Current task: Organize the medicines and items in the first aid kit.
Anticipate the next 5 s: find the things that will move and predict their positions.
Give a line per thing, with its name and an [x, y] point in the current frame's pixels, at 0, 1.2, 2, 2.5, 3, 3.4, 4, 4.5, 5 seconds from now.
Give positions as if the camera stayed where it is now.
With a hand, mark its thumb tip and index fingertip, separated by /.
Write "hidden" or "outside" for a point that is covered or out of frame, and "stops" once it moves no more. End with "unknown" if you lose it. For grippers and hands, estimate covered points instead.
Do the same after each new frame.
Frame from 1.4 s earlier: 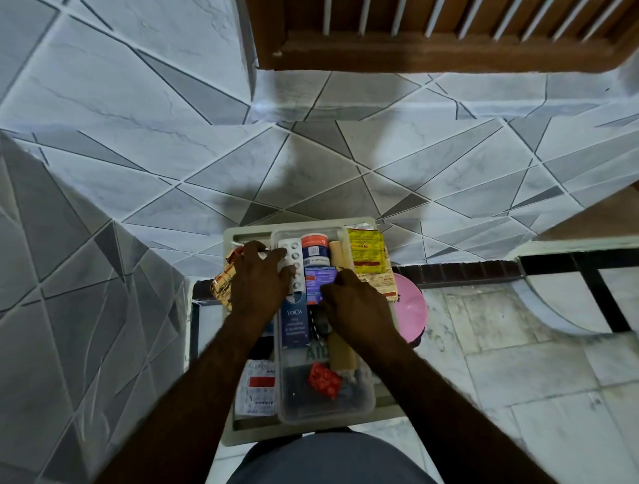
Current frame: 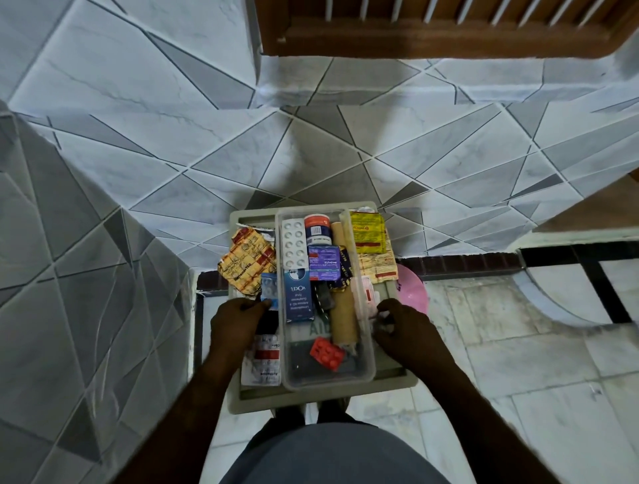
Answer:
blue blister pack: [269, 288] [311, 365] [313, 365] [313, 365] [313, 365] hidden hidden hidden hidden
small black packet: [385, 321] [319, 338] [321, 343] [321, 343] [321, 343] hidden hidden hidden hidden
white blister pack with red stripe: [262, 361] hidden [265, 356] [265, 359] [235, 353] [303, 351] [302, 362] [310, 336] [310, 336]
pale pink blister pack: [367, 297] [367, 297] [371, 295] [370, 294] [386, 290] [344, 332] [313, 347] [323, 357] [323, 357]
silver blister pack of round pills: hidden hidden hidden [383, 344] [383, 344] [383, 344] [383, 344] [378, 327] [374, 314]
left hand: [270, 298]/[269, 310] [302, 344]/[298, 343] [275, 368]/[254, 337] [275, 369]/[248, 336] [214, 337]/[213, 327] [282, 335]/[280, 325] [298, 342]/[295, 330] [263, 315]/[262, 319] [262, 326]/[245, 320]
right hand: [378, 330]/[378, 313] [333, 324]/[329, 312] [358, 299]/[373, 293] [358, 306]/[374, 292] [393, 280]/[397, 282] [351, 318]/[356, 314] [332, 343]/[320, 331] [342, 306]/[338, 301] [367, 337]/[386, 314]

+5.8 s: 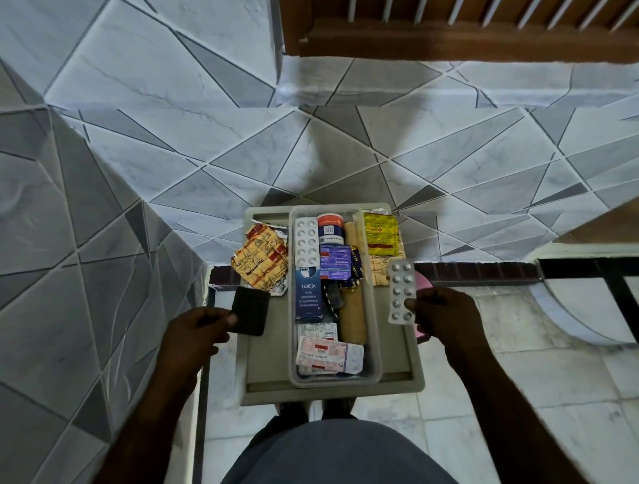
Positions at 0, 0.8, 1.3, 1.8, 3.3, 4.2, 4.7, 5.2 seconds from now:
black square packet: [250, 311] [321, 352] [324, 357] [322, 355] [322, 355] hidden hidden hidden
silver blister pack of round pills: [401, 291] [344, 342] [336, 337] [347, 346] [347, 346] hidden hidden hidden
gold and red foil strip: [260, 258] [260, 258] [260, 258] [261, 257] [245, 257] [327, 355] stops
yellow medicine strip: [381, 234] [381, 234] [381, 234] [381, 234] [394, 213] [337, 313] [333, 312] [341, 316]
tan foil strip with red stripe: [380, 267] [380, 267] [380, 267] [380, 267] [380, 267] [380, 267] [380, 267] [385, 246]
left hand: [234, 316]/[233, 312] [310, 334]/[311, 328] [310, 354]/[311, 337] [255, 273]/[253, 271] [211, 262]/[215, 255] [313, 321]/[310, 311] [324, 347]/[327, 304] [242, 254]/[237, 256]
right hand: [407, 306]/[411, 303] [362, 329]/[351, 323] [352, 339]/[341, 332] [390, 265]/[390, 265] [412, 229]/[415, 229] [359, 314]/[372, 316] [344, 330]/[336, 303] [397, 262]/[400, 258]

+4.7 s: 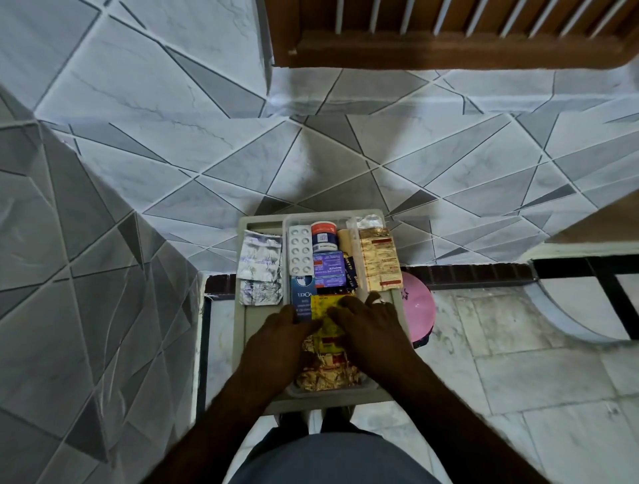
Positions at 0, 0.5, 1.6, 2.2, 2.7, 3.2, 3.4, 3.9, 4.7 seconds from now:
tan foil strip with red stripe: [380, 259] [377, 254] [385, 233] [354, 232] [331, 252] [340, 254] stops
silver foil strip: [260, 255] [259, 254] [263, 253] [252, 248] [297, 290] [305, 269] [304, 266] [304, 251] [308, 256]
left hand: [320, 356]/[322, 312] [236, 264]/[231, 266] [261, 259]/[245, 271] [239, 258]/[236, 259] [272, 302]/[271, 299] [296, 283]/[291, 271] [300, 281]/[293, 257] [301, 276]/[294, 256] [248, 275]/[234, 279]
right hand: [340, 338]/[331, 311] [391, 268]/[393, 264] [404, 244]/[404, 236] [382, 244]/[378, 238] [351, 256]/[353, 244] [325, 283]/[316, 258] [313, 278]/[312, 240] [309, 281]/[310, 222] [380, 236]/[393, 232]

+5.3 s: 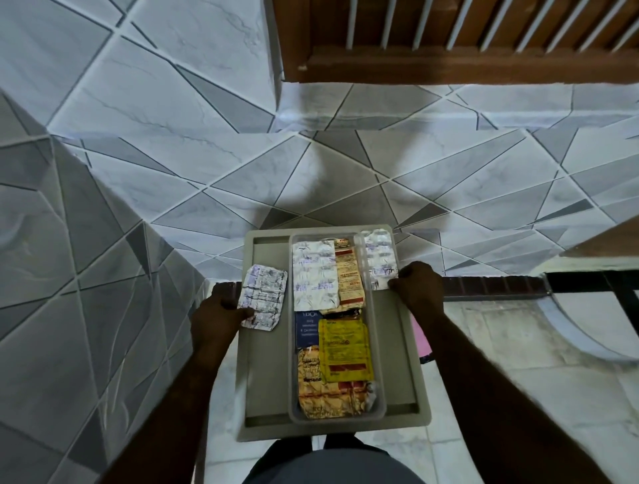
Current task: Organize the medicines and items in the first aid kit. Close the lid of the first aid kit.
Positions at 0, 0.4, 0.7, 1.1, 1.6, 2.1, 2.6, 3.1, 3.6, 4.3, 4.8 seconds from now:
silver foil strip with purple print: [263, 297] [238, 301] [292, 378] [314, 454] [313, 440] [311, 415] [308, 413] [294, 416] stops
white foil strip: [379, 259] [393, 248] [389, 283] [348, 372] [345, 372] [340, 357] [346, 373] [337, 387] stops
clear plastic first aid box: [335, 327] [335, 327] [335, 327] [335, 327] [335, 327] [335, 327] [335, 327] [335, 327] [337, 330] [325, 338] [315, 322]
dark lid with green FIRST AID label: hidden hidden hidden hidden hidden hidden hidden hidden hidden [382, 328] [428, 303]
left hand: [255, 309]/[241, 308] [223, 317]/[220, 311] [271, 367]/[271, 358] [297, 389]/[288, 377] [314, 431]/[311, 382] [331, 405]/[310, 388] [327, 408]/[305, 388] [297, 353]/[283, 342] [308, 367]/[300, 359] [305, 377]/[291, 361] [288, 359]/[282, 344]
right hand: [389, 282]/[399, 278] [410, 272]/[411, 269] [409, 308]/[409, 303] [376, 378]/[380, 376] [348, 402]/[346, 367] [338, 397]/[340, 345] [336, 407]/[333, 352] [390, 342]/[383, 336] [381, 352]/[367, 354] [387, 342]/[378, 344] [467, 315]/[457, 316]

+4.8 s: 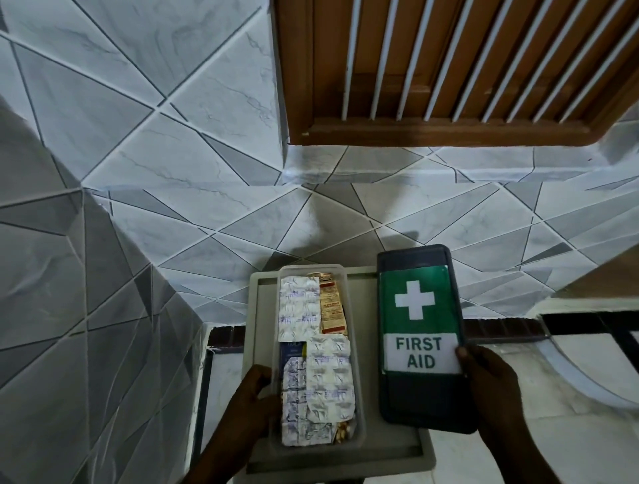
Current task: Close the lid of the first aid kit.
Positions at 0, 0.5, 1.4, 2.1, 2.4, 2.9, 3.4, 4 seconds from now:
clear plastic first aid box: [318, 359] [299, 356] hidden hidden hidden hidden hidden hidden
dark lid with green FIRST AID label: [423, 338] [352, 358] [332, 354] stops
left hand: [292, 396]/[285, 382] [294, 377]/[295, 361] [287, 404]/[286, 368] [292, 401]/[288, 371] [292, 400]/[289, 378] [305, 452]/[290, 439] [289, 403]/[290, 398] [289, 346]/[289, 344]
right hand: [460, 349]/[452, 350] [394, 365]/[383, 360] [375, 365]/[371, 355] [367, 361]/[367, 348] [369, 365]/[366, 358] [364, 442]/[375, 426] [366, 392]/[370, 400] [362, 340]/[363, 347]

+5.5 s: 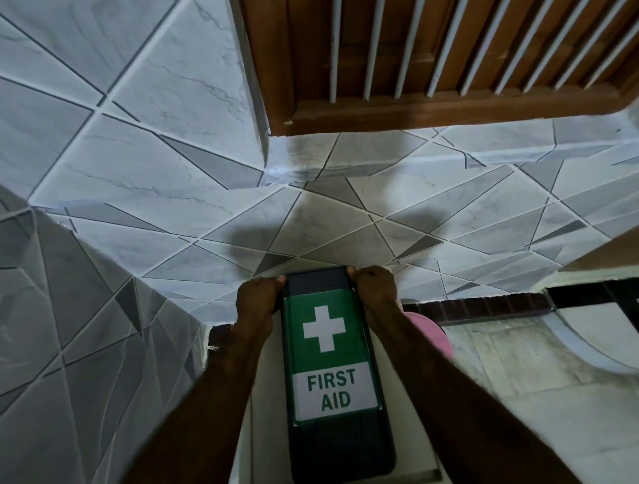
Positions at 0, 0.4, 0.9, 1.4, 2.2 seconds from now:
left hand: [286, 278]/[285, 285] [288, 266]/[285, 281] [287, 358]/[289, 355] outside/[293, 445] outside/[295, 457]
right hand: [348, 266]/[350, 278] [344, 256]/[347, 267] [369, 336]/[362, 338] [376, 447]/[378, 417] outside/[376, 440]

